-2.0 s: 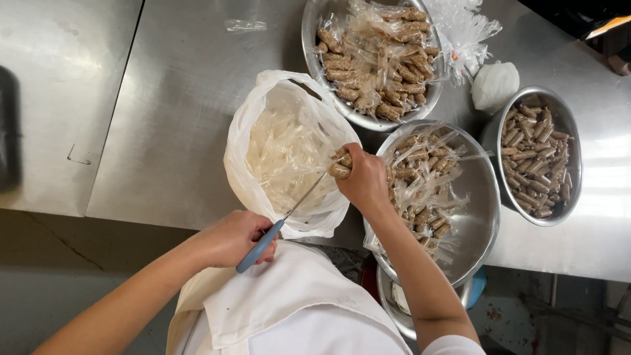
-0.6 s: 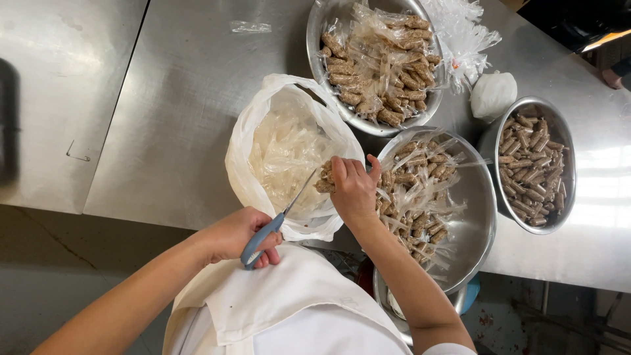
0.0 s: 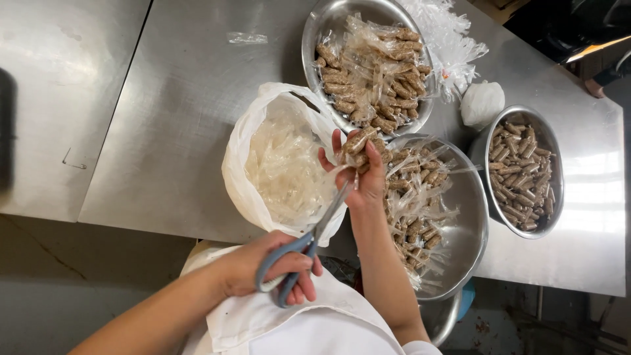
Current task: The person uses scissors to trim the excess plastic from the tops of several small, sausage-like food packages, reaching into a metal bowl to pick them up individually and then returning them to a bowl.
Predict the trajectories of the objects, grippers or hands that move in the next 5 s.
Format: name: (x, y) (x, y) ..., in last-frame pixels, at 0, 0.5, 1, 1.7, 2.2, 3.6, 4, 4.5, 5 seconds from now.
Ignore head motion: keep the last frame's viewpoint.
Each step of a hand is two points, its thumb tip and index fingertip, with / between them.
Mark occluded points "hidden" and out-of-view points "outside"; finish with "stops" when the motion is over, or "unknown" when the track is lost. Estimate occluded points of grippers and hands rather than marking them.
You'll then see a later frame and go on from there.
blue-handled scissors: (308, 242) (310, 231) (305, 235) (300, 232) (294, 229) (286, 201) (325, 199) (359, 205) (360, 215)
bunch of plastic-wrapped sausages: (359, 150) (359, 157) (359, 157) (358, 165) (350, 172) hidden hidden hidden hidden
left hand: (311, 258)/(313, 271) (319, 243)/(318, 259) (315, 253)/(316, 263) (312, 248)/(312, 256) (305, 248)/(306, 256) (294, 217)/(294, 222) (333, 213)/(330, 219) (367, 218)/(364, 223) (369, 226)/(363, 229)
right hand: (364, 142)/(357, 137) (360, 152)/(354, 141) (363, 151)/(356, 140) (362, 157)/(358, 156) (344, 166)/(349, 162) (458, 217)/(458, 220) (415, 227)/(414, 225) (405, 226)/(412, 219) (404, 233)/(409, 230)

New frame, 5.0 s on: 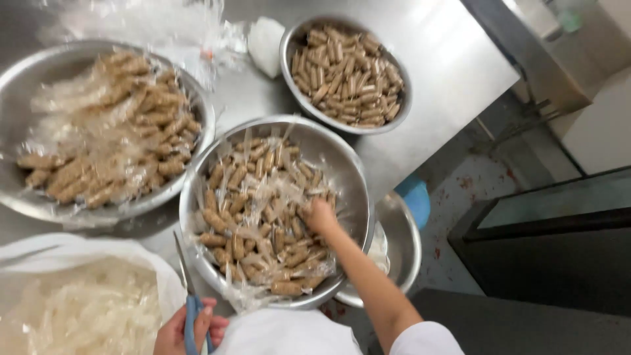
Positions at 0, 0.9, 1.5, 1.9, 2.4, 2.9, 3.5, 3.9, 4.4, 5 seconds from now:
blue-handled scissors: (192, 300) (186, 303) (185, 310) (196, 321) outside outside outside outside outside outside
bunch of plastic-wrapped sausages: (308, 209) (328, 201) (304, 186) (287, 185) (160, 275) (122, 316) (125, 302) (119, 308) (118, 305) (121, 315)
left hand: (208, 303)/(214, 303) (204, 308)/(210, 306) (201, 318)/(205, 317) (205, 336)/(202, 314) outside outside outside outside outside outside
right hand: (312, 216)/(314, 209) (323, 206)/(326, 192) (303, 194)/(303, 170) (270, 202)/(273, 191) (159, 312)/(147, 283) (134, 344)/(112, 320) (131, 327)/(112, 295) (126, 327)/(107, 302) (130, 319)/(113, 298) (136, 320)/(98, 310)

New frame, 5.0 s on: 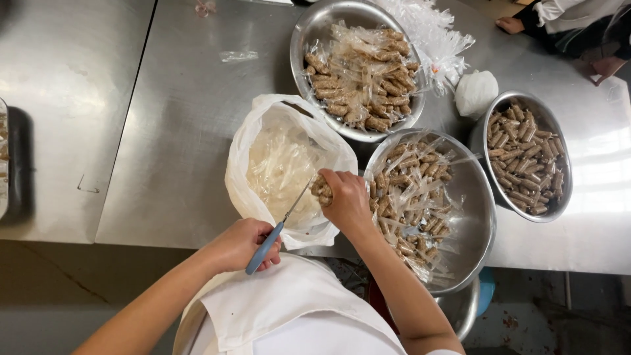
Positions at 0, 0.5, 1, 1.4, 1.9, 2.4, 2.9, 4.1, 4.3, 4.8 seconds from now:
blue-handled scissors: (278, 227) (301, 241) (310, 231) (312, 228) (305, 224) (304, 229) (307, 230) (307, 224) (297, 224) (298, 222)
bunch of plastic-wrapped sausages: (324, 188) (363, 157) (365, 162) (358, 167) (352, 168) (354, 171) (351, 174) stops
left hand: (279, 251)/(279, 250) (307, 255)/(315, 266) (322, 246)/(321, 258) (321, 250)/(317, 257) (317, 241)/(314, 250) (314, 248)/(314, 258) (318, 244)/(318, 256) (317, 238)/(318, 250) (308, 237)/(309, 248) (306, 236)/(310, 246)
right hand: (325, 199)/(321, 175) (365, 153)/(364, 142) (366, 154)/(365, 144) (354, 159)/(355, 155) (347, 161)/(347, 155) (347, 165)/(362, 157) (346, 170)/(354, 163) (352, 163)/(352, 165) (355, 163)/(358, 165) (342, 167)/(361, 165)

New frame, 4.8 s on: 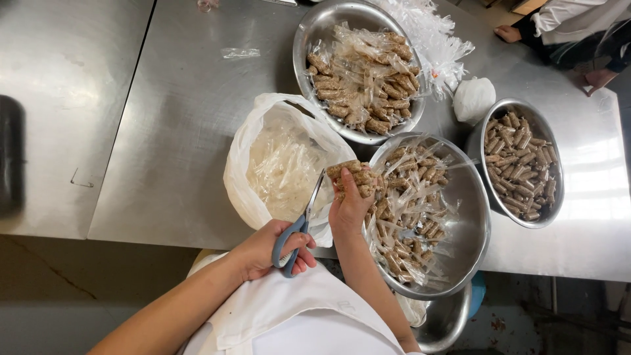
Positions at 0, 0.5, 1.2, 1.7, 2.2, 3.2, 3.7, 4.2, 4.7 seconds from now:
blue-handled scissors: (301, 223) (285, 219) (338, 208) (353, 208) (361, 208) (361, 204) (357, 220) (286, 220) (280, 229)
bunch of plastic-wrapped sausages: (355, 179) (506, 176) hidden hidden hidden hidden hidden hidden hidden
bunch of plastic-wrapped sausages: hidden hidden (432, 224) (479, 204) (428, 197) (430, 200) (424, 183) (346, 176) (328, 173)
left hand: (309, 237)/(312, 247) (291, 229)/(294, 241) (346, 220)/(344, 229) (362, 218)/(358, 227) (370, 220)/(367, 226) (370, 215)/(365, 220) (356, 241)/(345, 241) (287, 247)/(280, 248) (275, 256)/(273, 255)
right hand: (345, 169)/(364, 168) (535, 180)/(514, 171) (428, 224)/(429, 229) (467, 206)/(472, 198) (420, 211)/(429, 190) (427, 202)/(436, 201) (411, 197)/(413, 177) (340, 193)/(342, 166) (323, 191)/(321, 161)

